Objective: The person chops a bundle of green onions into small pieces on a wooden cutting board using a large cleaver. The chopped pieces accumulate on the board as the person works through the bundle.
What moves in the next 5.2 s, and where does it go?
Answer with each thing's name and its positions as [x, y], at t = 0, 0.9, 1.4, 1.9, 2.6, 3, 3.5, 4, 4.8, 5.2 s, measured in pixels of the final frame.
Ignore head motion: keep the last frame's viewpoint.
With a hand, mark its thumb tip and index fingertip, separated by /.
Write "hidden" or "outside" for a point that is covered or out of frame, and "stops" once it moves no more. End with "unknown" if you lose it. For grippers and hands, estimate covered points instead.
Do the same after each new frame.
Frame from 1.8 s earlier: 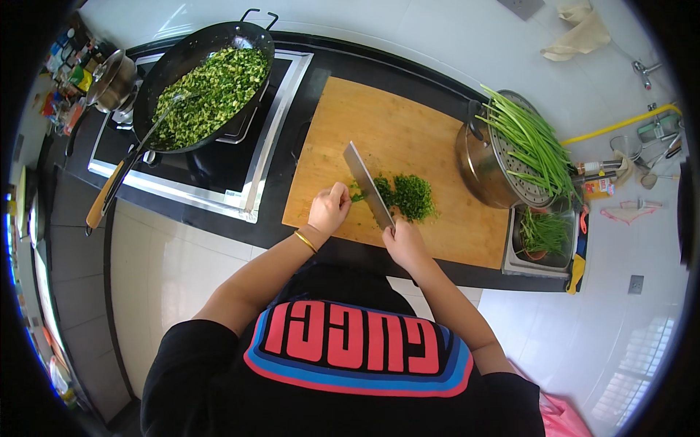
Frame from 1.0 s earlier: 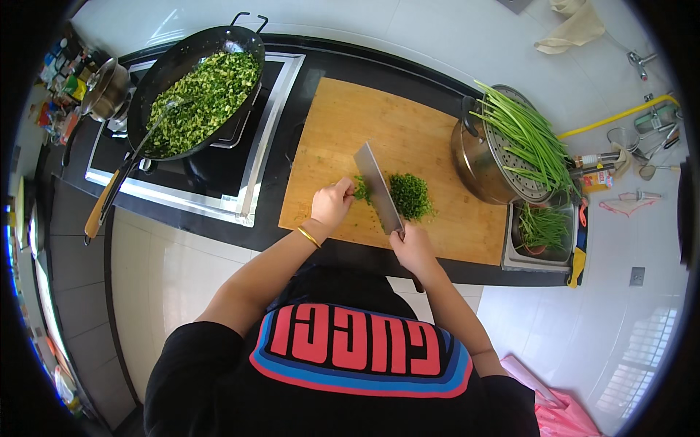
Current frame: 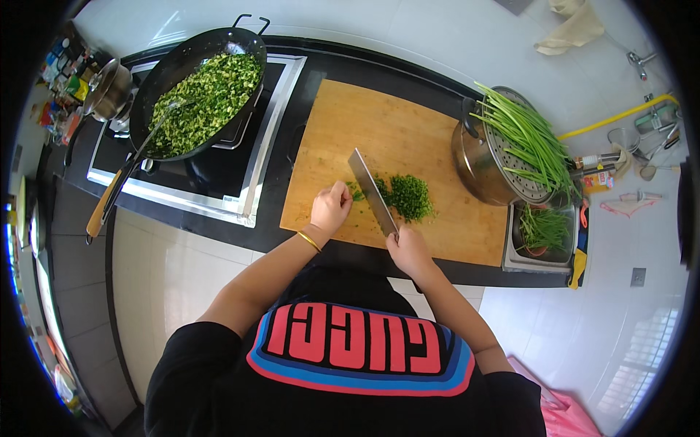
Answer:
large steel cleaver: [374, 196] [389, 194] [380, 199] [368, 211] [393, 190] [393, 193] [380, 202] [371, 209] [366, 201] [366, 187]
left hand: [348, 199]/[343, 196] [351, 194]/[350, 191] [351, 200]/[347, 200] [341, 204]/[338, 203] [351, 193]/[349, 189] [356, 197]/[356, 188] [351, 199]/[349, 198] [351, 202]/[347, 205] [349, 202]/[346, 202] [346, 201]/[344, 199]
right hand: [390, 234]/[396, 238] [396, 237]/[401, 241] [395, 240]/[400, 242] [392, 249]/[397, 252] [403, 235]/[408, 240] [404, 238]/[409, 243] [399, 243]/[405, 246] [392, 249]/[397, 251] [385, 239]/[391, 241] [385, 226]/[389, 227]

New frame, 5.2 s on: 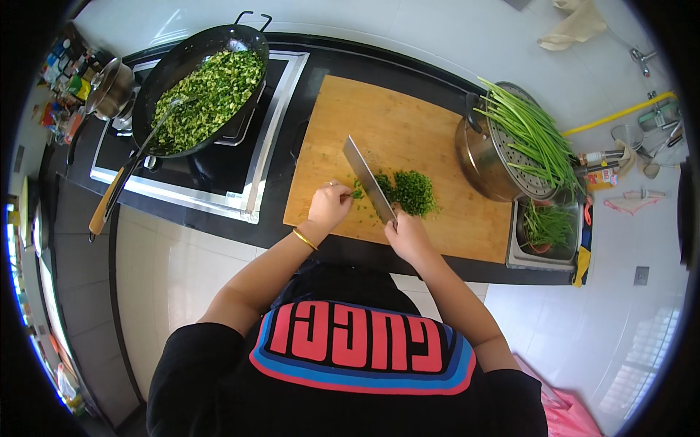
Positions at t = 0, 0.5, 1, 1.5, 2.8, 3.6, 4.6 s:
large steel cleaver: [370, 182] [365, 178] [372, 191] [373, 180] [371, 199] [390, 200] [412, 192]
small bunch of green onions: [358, 192] [357, 193] [360, 191] [360, 190] [365, 191] [365, 191] [383, 193]
left hand: [349, 197]/[348, 195] [346, 195]/[344, 193] [353, 198]/[349, 197] [351, 196]/[349, 198] [342, 195]/[339, 195] [354, 198]/[353, 196] [373, 204]/[371, 203]
right hand: [389, 222]/[393, 223] [382, 217]/[386, 219] [393, 229]/[400, 231] [390, 220]/[394, 222] [391, 238]/[397, 240] [409, 238]/[415, 242] [418, 235]/[422, 240]

